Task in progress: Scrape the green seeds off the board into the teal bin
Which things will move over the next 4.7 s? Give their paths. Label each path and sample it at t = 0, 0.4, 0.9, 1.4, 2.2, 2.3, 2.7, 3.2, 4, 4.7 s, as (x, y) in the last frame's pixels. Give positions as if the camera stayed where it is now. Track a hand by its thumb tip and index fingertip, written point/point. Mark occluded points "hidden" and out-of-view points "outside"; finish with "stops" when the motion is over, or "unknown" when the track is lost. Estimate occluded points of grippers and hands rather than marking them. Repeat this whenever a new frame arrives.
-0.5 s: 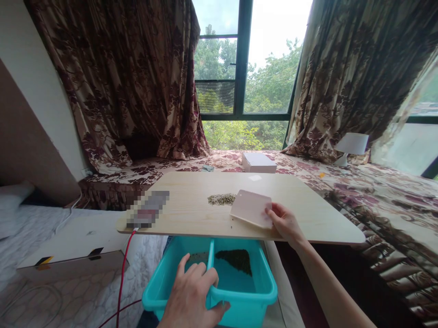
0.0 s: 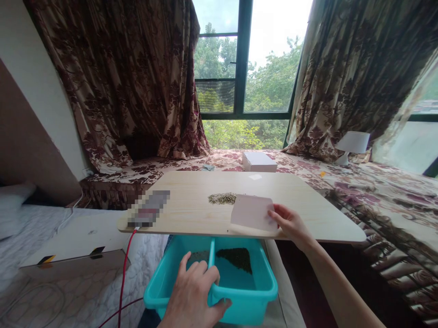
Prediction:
translucent white plastic scraper: (253, 213) (265, 206) (273, 206) (268, 206) (266, 207) (265, 207) (264, 202) (262, 205) (257, 210) (283, 209)
teal two-compartment bin: (211, 275) (212, 275) (213, 276) (213, 273) (214, 273) (214, 274) (213, 273) (212, 273) (212, 273) (220, 276)
left hand: (219, 294)/(214, 289) (221, 294)/(215, 289) (221, 296)/(216, 289) (225, 295)/(213, 286) (222, 296)/(215, 285) (222, 296)/(215, 285) (224, 298)/(215, 287) (223, 297)/(213, 286) (222, 294)/(212, 287) (218, 281)/(219, 290)
right hand: (266, 210)/(263, 210) (279, 206)/(276, 204) (288, 206)/(285, 203) (282, 205)/(279, 203) (281, 206)/(277, 204) (281, 206)/(277, 204) (277, 201)/(275, 200) (276, 203)/(273, 201) (270, 207)/(268, 208) (297, 212)/(296, 209)

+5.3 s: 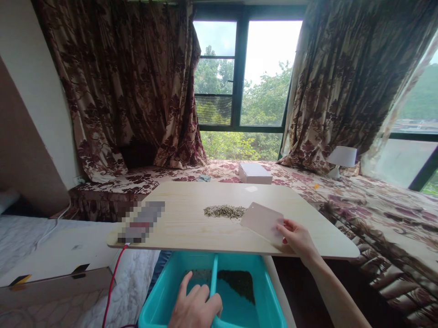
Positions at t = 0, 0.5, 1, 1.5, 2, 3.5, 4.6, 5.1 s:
translucent white plastic scraper: (262, 222) (260, 222) (255, 221) (261, 223) (244, 230) (269, 217) (261, 218) (260, 217)
teal two-compartment bin: (214, 295) (215, 295) (217, 296) (227, 293) (234, 292) (205, 292) (200, 293) (202, 292)
left hand: (204, 303)/(212, 315) (207, 303)/(213, 315) (208, 301)/(214, 314) (225, 297)/(226, 308) outside/(235, 302) (223, 320)/(208, 309) (212, 322)/(200, 312) (213, 322)/(201, 312)
right hand: (277, 223)/(275, 221) (273, 223)/(272, 221) (268, 221)/(266, 219) (273, 225)/(273, 222) (257, 231)/(257, 228) (283, 219)/(281, 217) (275, 218)/(271, 215) (273, 218)/(270, 215)

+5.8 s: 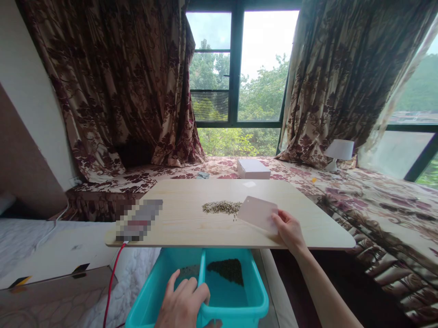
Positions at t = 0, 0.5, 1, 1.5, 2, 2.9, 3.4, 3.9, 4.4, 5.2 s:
translucent white plastic scraper: (259, 214) (258, 213) (256, 214) (256, 213) (255, 214) (252, 215) (250, 217) (239, 223) (266, 212) (258, 212)
teal two-compartment bin: (201, 288) (201, 288) (201, 289) (201, 290) (201, 290) (199, 288) (200, 288) (198, 285) (216, 289) (214, 289)
left hand: (213, 316)/(201, 307) (209, 317)/(202, 306) (207, 316)/(202, 306) (208, 313)/(203, 308) (208, 314)/(203, 308) (209, 315)/(200, 305) (207, 312)/(198, 304) (205, 309)/(198, 304) (232, 314)/(214, 306) (228, 318)/(213, 308)
right hand: (272, 213)/(269, 210) (272, 213)/(269, 210) (270, 213)/(267, 210) (269, 212)/(266, 210) (269, 212)/(266, 210) (266, 212)/(263, 211) (264, 215)/(262, 214) (253, 219)/(249, 220) (280, 211)/(277, 208) (271, 212)/(268, 209)

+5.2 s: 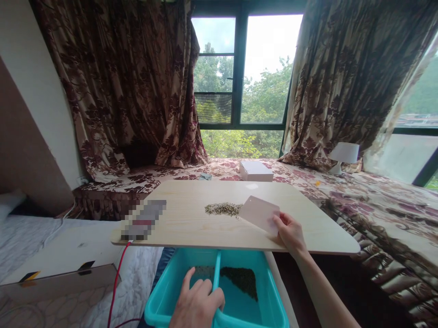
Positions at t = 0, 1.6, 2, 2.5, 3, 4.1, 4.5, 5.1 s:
translucent white plastic scraper: (260, 214) (252, 211) (248, 208) (244, 207) (235, 206) (236, 209) (240, 212) (246, 226)
teal two-compartment bin: (216, 290) (207, 284) (205, 286) (204, 287) (194, 285) (191, 285) stops
left hand: (230, 320)/(214, 309) (199, 294)/(206, 302) (221, 306)/(204, 303) (211, 313)/(203, 302) (197, 310)/(196, 300) stops
right hand: (273, 215)/(270, 212) (264, 209)/(262, 208) (260, 206)/(258, 206) (255, 205)/(254, 204) (245, 203)/(245, 205) (248, 206)/(247, 208) (251, 209)/(250, 211) (260, 225)/(258, 224)

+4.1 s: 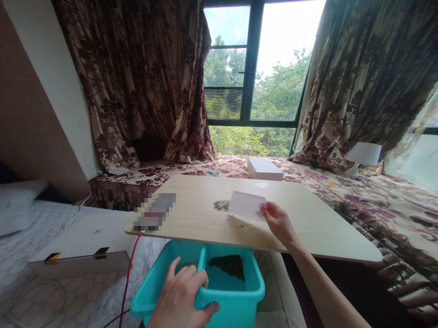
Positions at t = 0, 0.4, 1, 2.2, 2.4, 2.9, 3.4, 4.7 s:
translucent white plastic scraper: (247, 207) (250, 210) (257, 225) (285, 218) (283, 221) (266, 216) (243, 233) (267, 214)
teal two-compartment bin: (201, 279) (200, 279) (200, 279) (221, 285) (242, 287) (247, 287) (245, 288) (207, 285)
left hand: (207, 300)/(204, 293) (208, 300)/(203, 291) (207, 301)/(203, 292) (233, 316)/(222, 301) (252, 300)/(241, 299) outside/(247, 297) outside/(248, 297) (213, 312)/(208, 303)
right hand: (260, 205)/(258, 207) (263, 208)/(261, 210) (273, 225)/(270, 224) (300, 221)/(299, 219) (298, 223)/(296, 220) (279, 218)/(279, 216) (259, 232)/(256, 231) (283, 213)/(280, 209)

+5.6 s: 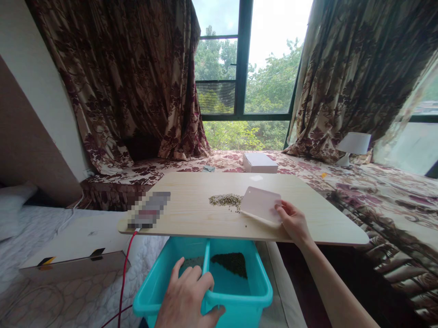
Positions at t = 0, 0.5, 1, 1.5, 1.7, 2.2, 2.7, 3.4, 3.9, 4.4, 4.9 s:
translucent white plastic scraper: (261, 206) (260, 207) (261, 209) (260, 223) (266, 209) (260, 206) (257, 207) (257, 208) (255, 208) (246, 216) (275, 211)
left hand: (212, 299)/(208, 294) (215, 298)/(212, 291) (216, 299)/(212, 291) (217, 299)/(210, 289) (216, 298)/(211, 287) (216, 298)/(210, 290) (216, 296)/(211, 291) (215, 299)/(212, 288) (215, 299)/(211, 288) (210, 295)/(203, 284) (219, 280)/(209, 284)
right hand: (276, 204)/(273, 199) (275, 204)/(272, 200) (276, 205)/(272, 201) (277, 218)/(272, 216) (282, 209)/(279, 206) (273, 205)/(271, 201) (272, 205)/(269, 203) (272, 205)/(269, 203) (270, 205)/(267, 203) (261, 212)/(258, 213) (291, 211)/(288, 209)

